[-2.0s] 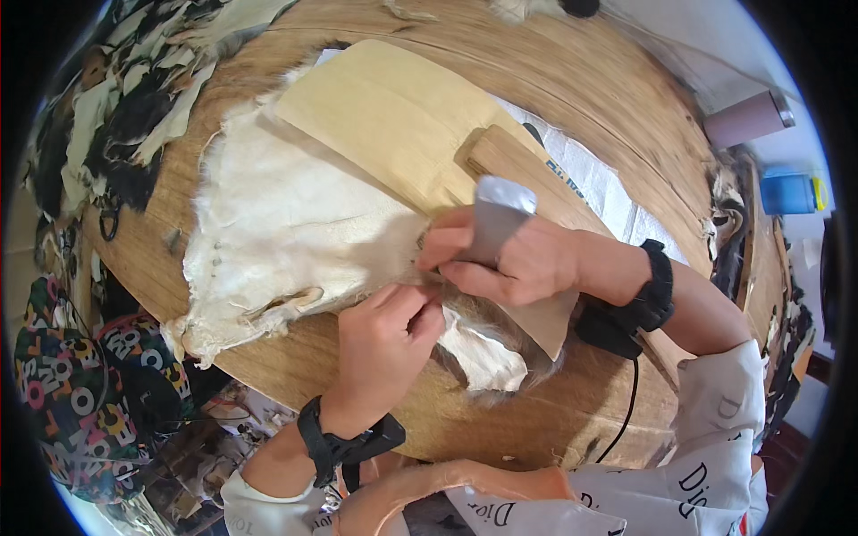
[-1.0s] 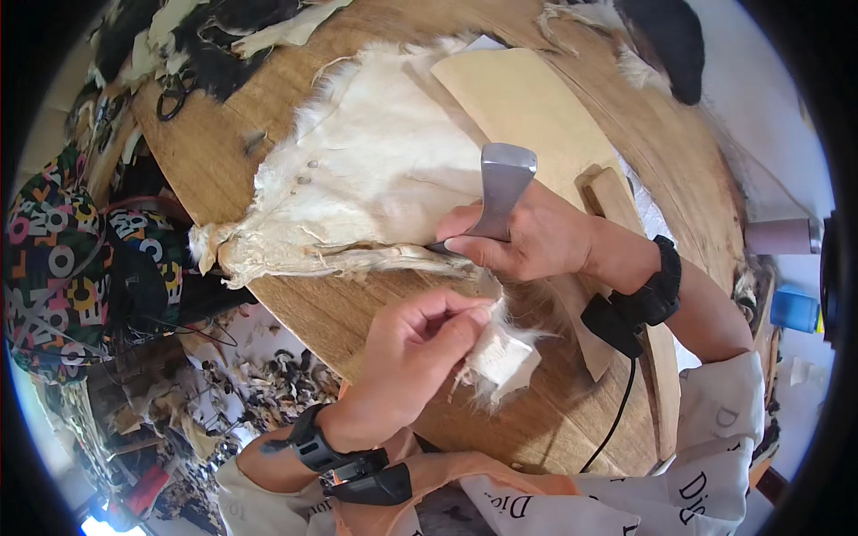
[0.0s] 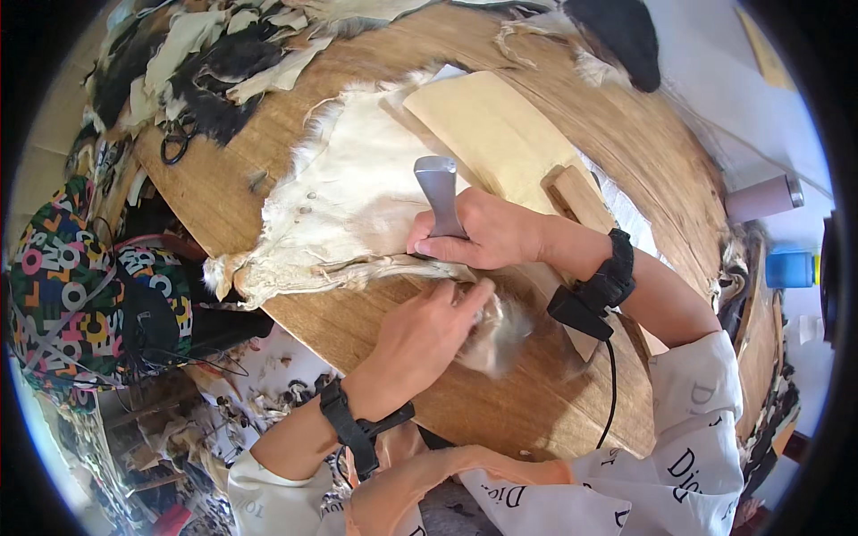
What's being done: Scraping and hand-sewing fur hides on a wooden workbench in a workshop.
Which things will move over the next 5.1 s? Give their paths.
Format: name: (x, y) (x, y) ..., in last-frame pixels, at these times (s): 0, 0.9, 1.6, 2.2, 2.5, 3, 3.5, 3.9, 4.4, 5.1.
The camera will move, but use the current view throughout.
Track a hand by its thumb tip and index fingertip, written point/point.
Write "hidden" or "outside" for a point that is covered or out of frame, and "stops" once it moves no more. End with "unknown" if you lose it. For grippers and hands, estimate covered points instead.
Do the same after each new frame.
silver half-moon hide knife: (442, 208) (421, 216) (481, 194) (353, 181) (315, 218) (328, 238) (294, 232) (241, 202) (481, 152) (615, 249)
large cream fur hide: (369, 181) (362, 184) (377, 190) (369, 188) (394, 166) (396, 169) (375, 182) (383, 194) stops
ragged strip of fur hide: (469, 288) (428, 311) (421, 285) (407, 300) (354, 332) (353, 327) (266, 359) (160, 451) hidden hidden
long wooden plank: (603, 234) (603, 234) (603, 234) (603, 234) (603, 234) (603, 234) (603, 234) (603, 234) (611, 256) (620, 286)
left hand: (462, 319)/(479, 293) (435, 372)/(444, 355) (294, 290)/(292, 261) (332, 308)/(342, 275) (322, 316)/(328, 291) (324, 322)/(326, 295) (259, 342)/(249, 312) (148, 382)/(141, 363) (145, 390)/(154, 363) (359, 66)/(373, 61)
right hand: (424, 249)/(420, 247) (397, 252)/(378, 243) (454, 191)/(484, 207) (323, 181)/(312, 198) (285, 257)/(290, 262) (300, 281)/(293, 280) (271, 248)/(271, 245) (235, 229)/(263, 236) (479, 171)/(491, 168) (604, 267)/(614, 225)

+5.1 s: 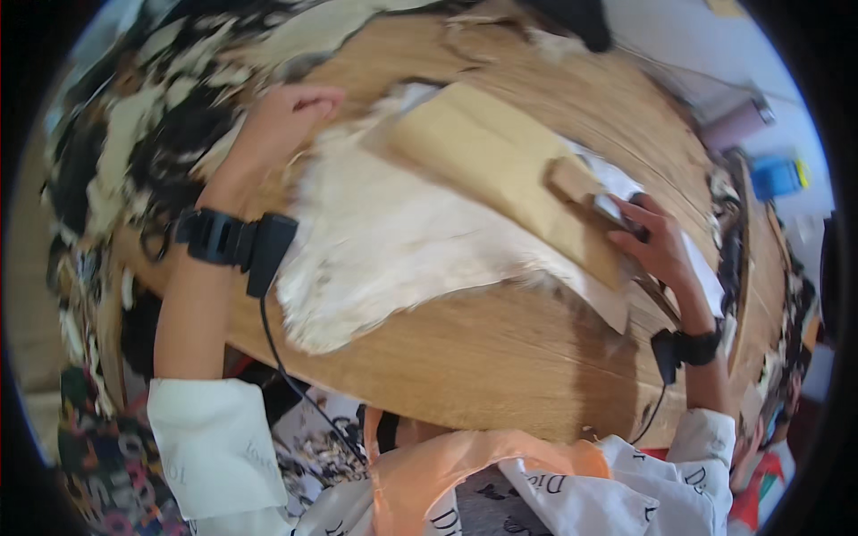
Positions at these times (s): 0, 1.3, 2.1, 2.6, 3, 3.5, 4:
silver half-moon hide knife: (622, 220) (626, 250) (567, 140) (609, 201) (631, 240) (675, 308) (682, 314)
tan and white pattern sheet: (503, 161) (492, 228) (460, 215) (568, 165) (546, 187) (593, 198) (539, 144)
long wooden plank: (637, 255) (640, 264) (611, 241) (669, 295) (656, 254) (672, 284) (675, 286)
left hand: (326, 104)/(337, 94) (335, 249)/(358, 237) (373, 276)/(382, 255) (506, 89)/(497, 56) (518, 165)/(531, 100) (554, 224)/(582, 198) (551, 218)/(580, 191)
right hand: (617, 239)/(616, 196) (626, 259)/(622, 215) (555, 155)/(552, 150) (633, 261)/(630, 222) (634, 256)/(633, 217) (688, 285)/(681, 276) (695, 307)/(694, 303)

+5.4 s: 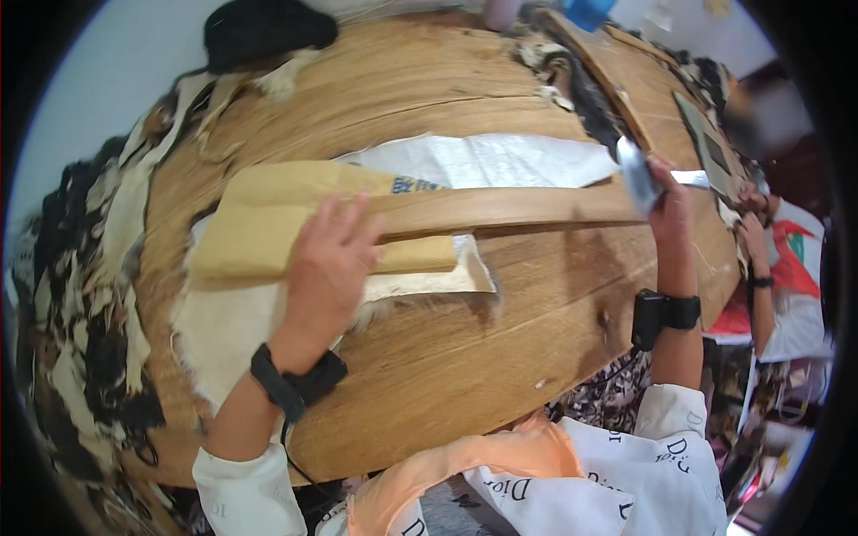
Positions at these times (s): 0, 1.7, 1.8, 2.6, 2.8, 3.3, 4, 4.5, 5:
silver half-moon hide knife: (650, 178) (342, 266) (341, 265) (341, 262) (344, 265) (326, 278) (264, 270) (233, 277) (198, 264)
large cream fur hide: (261, 315) (274, 329) (274, 328) (268, 326) (267, 330) (246, 343) (223, 326) (215, 308) (274, 303)
triangular piece of fur hide: hidden hidden hidden hidden hidden hidden hidden (296, 363) (200, 389)
long wooden plank: (503, 209) (417, 205) stops
left hand: (371, 262)/(373, 219) (351, 338)/(346, 330) (351, 338)/(347, 330) (357, 340)/(350, 329) (353, 339)/(348, 327) (332, 337)/(336, 330) (290, 335)/(260, 323) (256, 346)/(253, 331) (158, 387)/(164, 364)
right hand: (652, 163)/(645, 153) (347, 296)/(351, 297) (348, 295)/(352, 296) (343, 300)/(345, 301) (349, 303)/(353, 301) (318, 309)/(305, 308) (262, 299)/(262, 300) (227, 307)/(227, 301) (206, 295)/(193, 293)

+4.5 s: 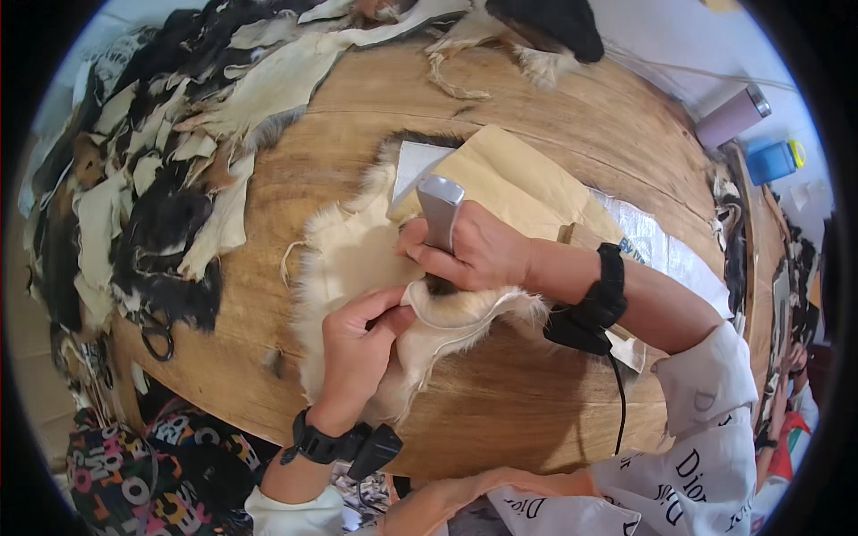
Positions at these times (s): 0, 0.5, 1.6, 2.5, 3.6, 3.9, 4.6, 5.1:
silver half-moon hide knife: (440, 230) (374, 180) (438, 194) (440, 168) (628, 265) (635, 264) (644, 289) (644, 289)
large cream fur hide: (369, 241) (446, 275) (526, 302) (538, 304) (518, 296) stops
triangular piece of fur hide: (422, 342) (286, 314) (323, 365) (323, 365) (382, 355) (396, 357) (403, 373) (377, 363)
left hand: (410, 312)/(415, 294) (245, 295)/(269, 270) (373, 231)/(385, 226) (380, 201)/(385, 203) (365, 363)/(332, 296) (374, 330)/(349, 263) (383, 332)/(364, 264) (320, 243)/(308, 225)
right hand: (417, 258)/(411, 249) (366, 221)/(345, 207) (417, 186)/(410, 188) (413, 185)/(417, 186) (611, 266)/(618, 243) (618, 274)/(624, 250) (496, 415)/(512, 413) (520, 378)/(531, 380)

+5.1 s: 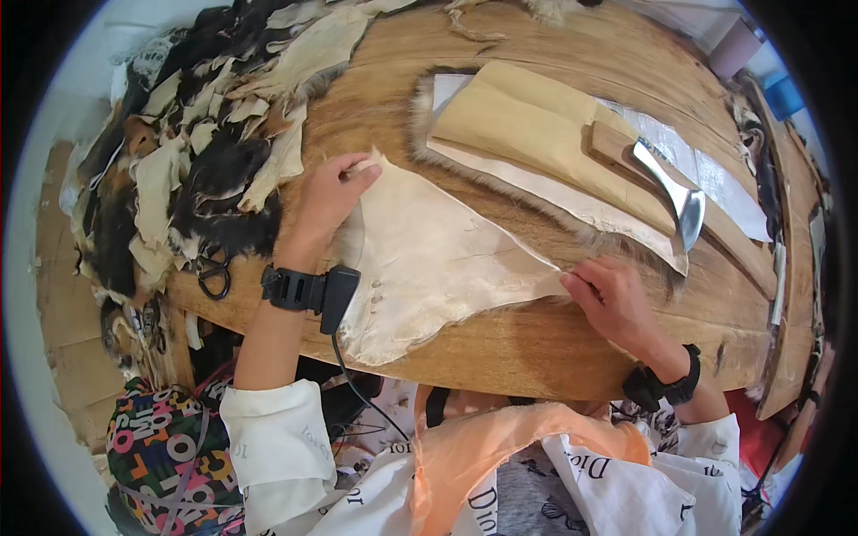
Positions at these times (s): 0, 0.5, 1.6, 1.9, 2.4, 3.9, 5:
silver half-moon hide knife: (674, 192) (674, 192) (674, 192) (665, 192) (655, 183) (651, 213) (653, 218)
triangular piece of fur hide: (429, 261) (456, 254) (532, 236) stops
tan and white pattern sheet: (550, 134) (550, 134) (550, 134) (550, 134) (550, 134) (541, 209) (542, 203)
long wooden plank: (700, 208) (700, 208) (700, 208) (700, 208) (700, 208) (698, 234) (694, 234)
left hand: (374, 171)/(362, 161) (391, 166)/(385, 160) (413, 155)/(402, 136) unknown
right hand: (568, 281)/(579, 286) (592, 279)/(608, 283) (650, 228)/(661, 228) (666, 226)/(678, 203) (659, 221)/(667, 191) (659, 234)/(651, 199) (659, 242)/(651, 200)

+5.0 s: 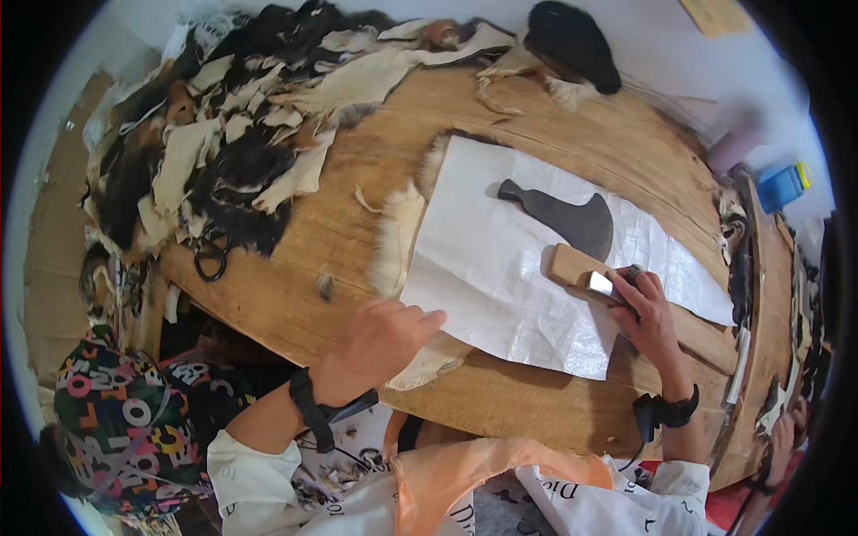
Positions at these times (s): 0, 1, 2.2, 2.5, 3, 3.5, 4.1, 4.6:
silver half-moon hide knife: (614, 288) (628, 259) (640, 266) stops
triangular piece of fur hide: (418, 355) (418, 355) (478, 301) (482, 304) stops
tan and white pattern sheet: (516, 261) (504, 187) (550, 213) stops
needle with white thread: hidden (748, 420) (685, 345) (671, 333) stops
left hand: (424, 330)/(440, 312) (458, 159)/(462, 123) (513, 274)/(523, 265) (515, 280)/(528, 264) (509, 289)/(528, 270) (510, 278)/(520, 263) stops
right hand: (619, 312)/(617, 274) (620, 276)/(627, 259) (601, 316)/(592, 310) (537, 289)/(550, 276) (530, 300)/(547, 273) (532, 296)/(550, 276) (543, 290)/(546, 283) (552, 275)/(554, 271)

